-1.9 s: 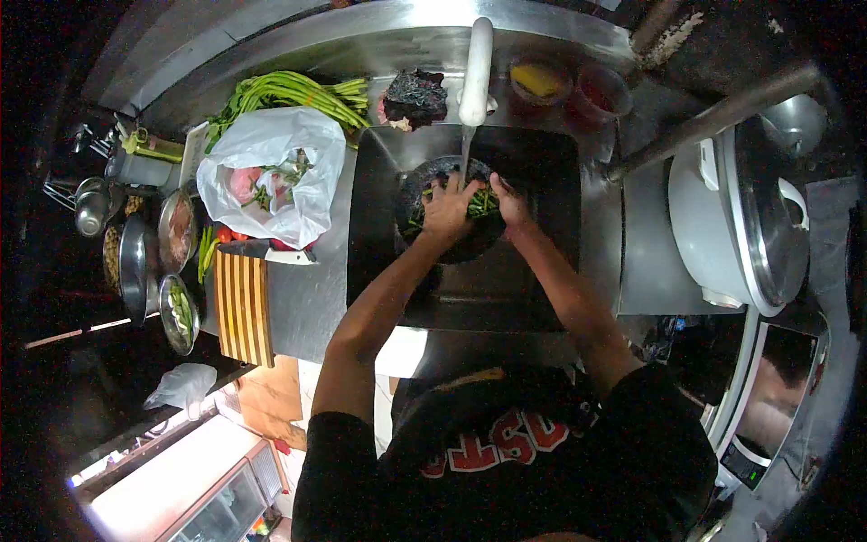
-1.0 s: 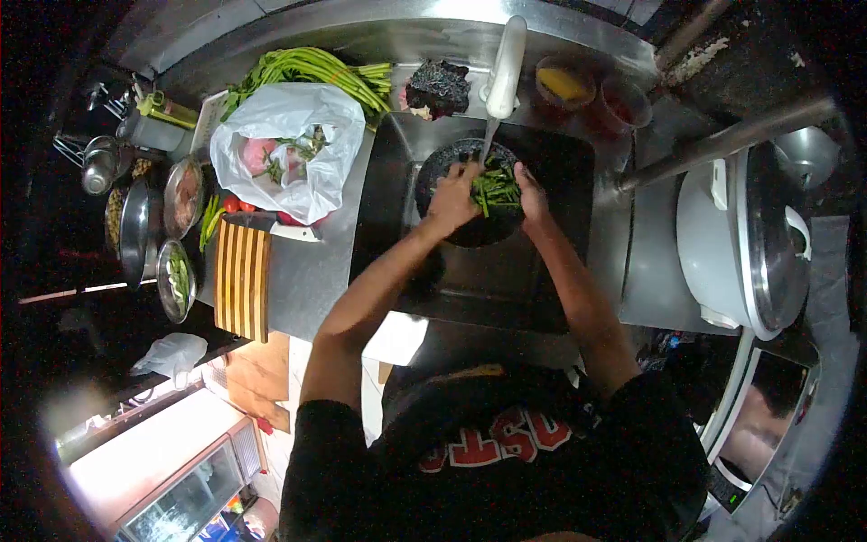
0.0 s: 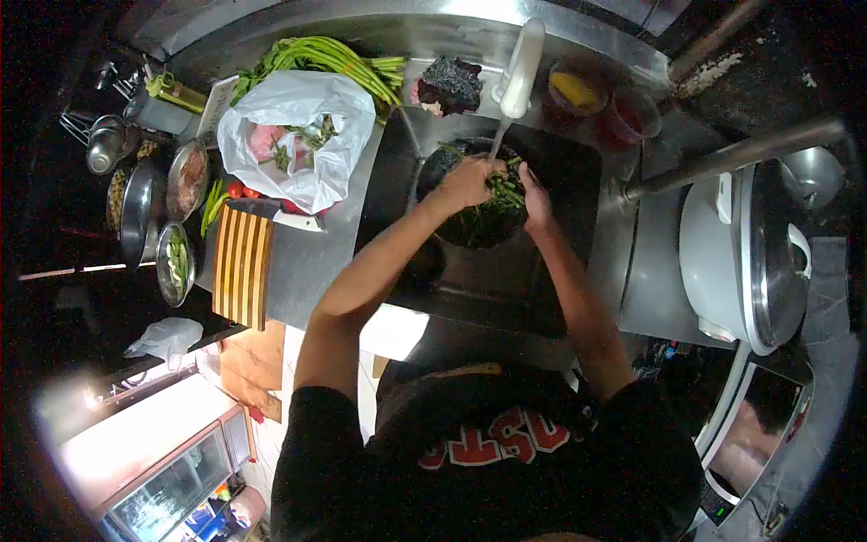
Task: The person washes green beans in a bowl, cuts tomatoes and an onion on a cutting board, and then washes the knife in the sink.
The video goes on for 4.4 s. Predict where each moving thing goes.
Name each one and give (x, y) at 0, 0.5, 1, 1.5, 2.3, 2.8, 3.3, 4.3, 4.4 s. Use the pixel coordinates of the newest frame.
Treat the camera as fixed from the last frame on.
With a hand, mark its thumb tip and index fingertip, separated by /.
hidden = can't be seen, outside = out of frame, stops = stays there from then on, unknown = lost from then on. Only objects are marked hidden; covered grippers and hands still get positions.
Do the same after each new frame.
black speckled bowl: (474, 192) (483, 187) (482, 193) (492, 195) (541, 206) (468, 184) (473, 173) (468, 183) (471, 186)
cut green beans: (499, 195) (499, 189) (498, 187) (507, 188) (547, 202) (490, 187) (476, 182) (475, 194) (489, 201)
left hand: (488, 190)/(502, 163) (482, 182)/(482, 157) (510, 199)/(490, 156) (521, 198)/(500, 157) (557, 215)/(530, 175) (495, 211)/(506, 159) (479, 165)/(496, 142) (506, 191)/(500, 161) (500, 192)/(510, 168)
right hand: (523, 161)/(518, 164) (536, 160)/(520, 164) (539, 164)/(526, 168) (540, 161)/(533, 158) (552, 176)/(560, 161) (516, 160)/(507, 156) (520, 144)/(512, 142) (516, 157)/(509, 156) (519, 159)/(512, 159)

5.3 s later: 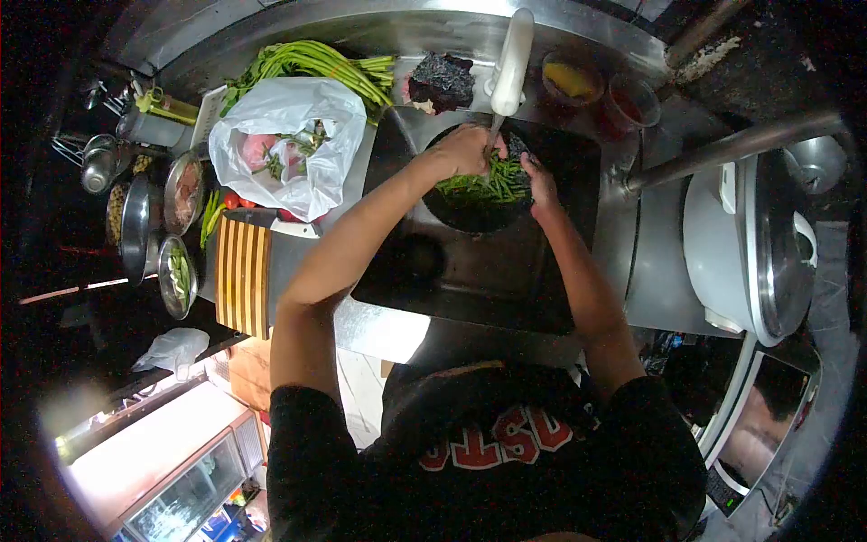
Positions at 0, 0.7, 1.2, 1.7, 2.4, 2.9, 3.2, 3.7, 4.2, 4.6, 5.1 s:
black speckled bowl: (477, 179) (471, 190) (475, 183) (472, 190) (466, 189) (468, 185) (479, 180) (491, 195) (501, 205) (504, 200) (509, 194)
cut green beans: (485, 183) (499, 191) (487, 183) (487, 196) (477, 185) (475, 201) (495, 174) (501, 178) (508, 188) (504, 181) (503, 182)
left hand: (478, 168)/(503, 151) (498, 200)/(496, 165) (495, 173)/(485, 133) (480, 175)/(494, 168) (507, 194)/(499, 150) (472, 179)/(495, 177) (480, 191)/(470, 152) (477, 99)/(480, 93) (514, 89)/(516, 93) (453, 107)/(451, 113) (527, 207)/(477, 149)
right hand: (522, 148)/(521, 148) (518, 158)/(509, 160) (520, 148)/(512, 149) (513, 158)/(506, 157) (514, 153)/(500, 155) (519, 155)/(513, 152) (525, 164)/(518, 155) (548, 180)/(543, 175) (557, 194)/(551, 192) (564, 197)/(557, 194) (562, 196)/(561, 187)

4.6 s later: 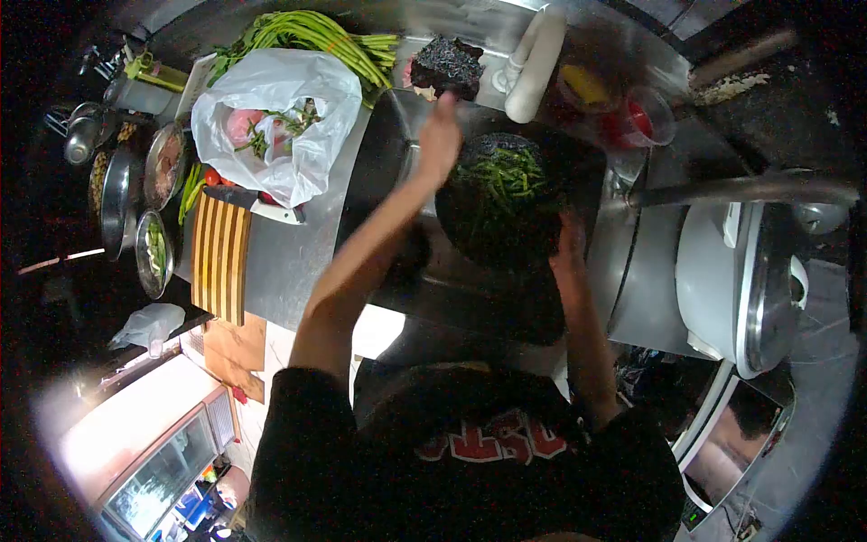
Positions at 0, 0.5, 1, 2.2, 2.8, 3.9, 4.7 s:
black speckled bowl: (499, 201) (508, 199) (519, 195) (543, 197) (519, 195) (525, 225) (502, 238)
cut green beans: (501, 180) (505, 188) (516, 186) (541, 193) (505, 197) (534, 211) (513, 232)
left hand: (459, 99)/(455, 104) (526, 217)/(481, 149) (528, 211)/(485, 149) (558, 219)/(517, 144) (517, 213)/(500, 158) (569, 244)/(548, 188) (553, 253)/(517, 195)
right hand: (562, 205)/(555, 200) (563, 207)/(562, 197) (573, 190)/(571, 180) (599, 182)/(601, 167) (578, 190)/(570, 187) (543, 197)/(560, 167) (511, 214)/(534, 173)

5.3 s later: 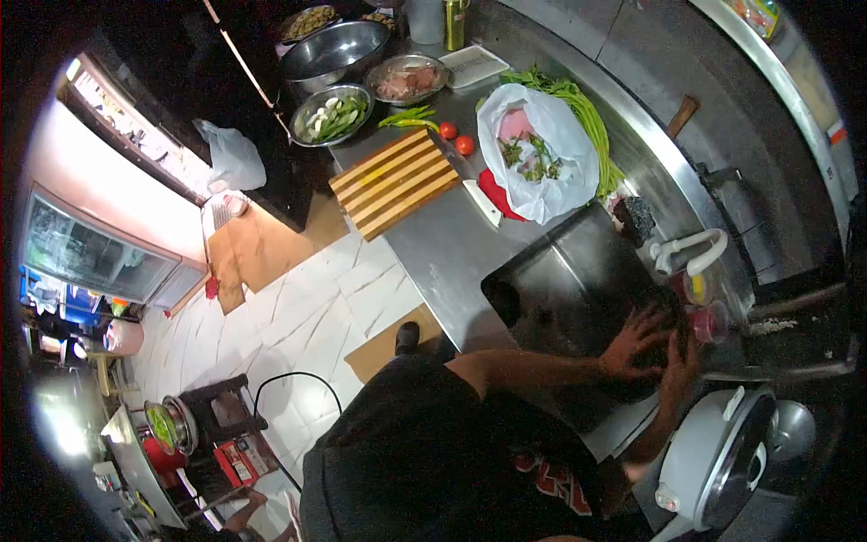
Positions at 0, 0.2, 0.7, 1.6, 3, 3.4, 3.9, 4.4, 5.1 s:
black speckled bowl: (646, 346) (626, 337) (587, 329) (419, 210) (400, 191) (400, 184) stops
cut green beans: (650, 350) (633, 348) (588, 341) (423, 203) (402, 188) stops
red tomato: (447, 131) (447, 131) (447, 131) (447, 131) (456, 117) (469, 133) (499, 172) (592, 291) (558, 260)
red tomato: (463, 145) (463, 145) (463, 145) (463, 145) (463, 145) (482, 150) (520, 160) (595, 267) (548, 240)
left hand: (655, 368)/(669, 328) (644, 370)/(663, 329) (572, 370)/(614, 345) (429, 230)/(451, 224) (466, 114)/(462, 118) (476, 147)/(471, 136) (510, 137)/(532, 146) (606, 262)/(606, 263) (558, 232)/(555, 231)
right hand: (674, 328)/(685, 317) (662, 329)/(679, 318) (630, 363)/(624, 360) (494, 237)/(491, 228) (447, 198)/(447, 207) (457, 235)/(464, 223) (657, 277)/(665, 278) (610, 270)/(611, 262) (571, 239)/(570, 238)

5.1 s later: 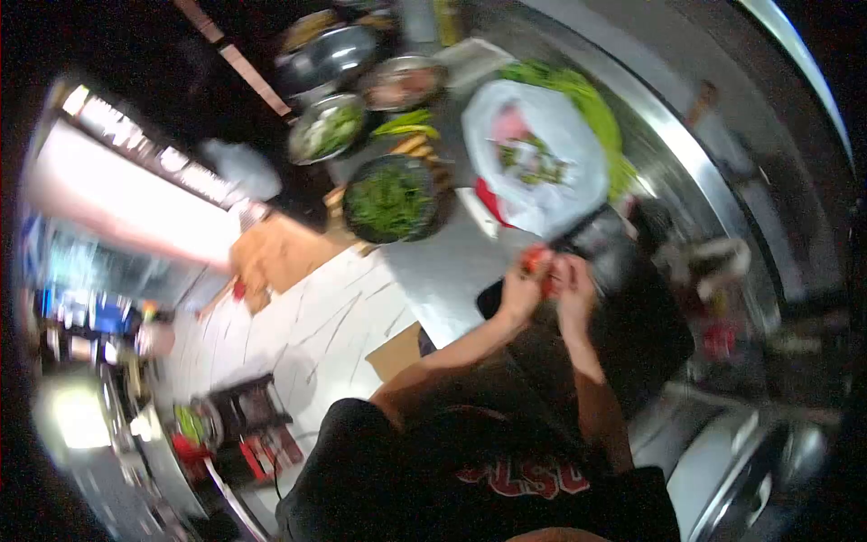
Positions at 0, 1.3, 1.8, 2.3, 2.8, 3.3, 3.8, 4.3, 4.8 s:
red tomato: (547, 282) (603, 347) (607, 340) (611, 333) (615, 326) hidden hidden hidden hidden
red tomato: (536, 259) (616, 329) (615, 312) (614, 295) (632, 312) (636, 311) (644, 328) (616, 304) (625, 314)
left hand: (546, 251)/(547, 247) (623, 326)/(622, 326) (652, 301)/(651, 307) (607, 286)/(601, 288) (623, 314)/(621, 316) (636, 318)/(640, 312) (636, 323)/(641, 316) (607, 285)/(602, 295) (613, 294)/(613, 305)
right hand: (562, 259)/(562, 256) (673, 270)/(673, 261) (655, 308)/(653, 299) (622, 285)/(610, 281) (632, 311)/(632, 293) (638, 304)/(637, 292) (653, 319)/(648, 303) (627, 292)/(614, 283) (613, 311)/(622, 295)

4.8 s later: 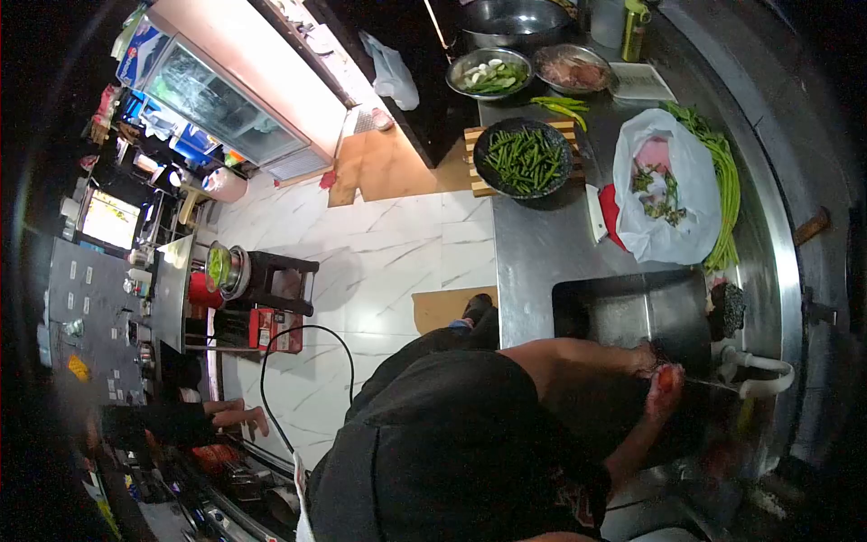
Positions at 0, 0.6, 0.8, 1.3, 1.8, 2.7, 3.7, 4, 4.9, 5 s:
black speckled bowl: (523, 159) (523, 159) (523, 159) (523, 159) (523, 159) (570, 120) (604, 113) stops
cut green beans: (523, 159) (523, 159) (523, 159) (523, 159) (523, 159) (567, 120) (604, 114) stops
red tomato: hidden (666, 386) (660, 392) (626, 385) (593, 378) hidden hidden hidden (497, 167) hidden
red tomato: (665, 378) hidden hidden hidden hidden hidden (510, 152) (515, 148) stops
white-handled kitchen knife: (591, 187) (591, 187) (591, 187) (591, 187) (591, 187) hidden (587, 181) (586, 184) (532, 175) (533, 178)
left hand: (667, 353)/(661, 364) (688, 368)/(682, 376) (689, 371)/(682, 373) (628, 379)/(632, 373) (610, 378)/(623, 378) (558, 275)/(577, 269) (512, 158)/(512, 142) (515, 156)/(520, 139) (513, 143)/(517, 138) (514, 140)/(516, 131)
right hand: (658, 369)/(673, 359) (721, 367)/(724, 363) (723, 368)/(727, 381) (716, 362)/(718, 360) (633, 416)/(647, 415) (586, 142)/(590, 139) (588, 193)/(601, 180) (583, 202)/(595, 185) (534, 217)/(542, 195) (534, 222)/(542, 201)

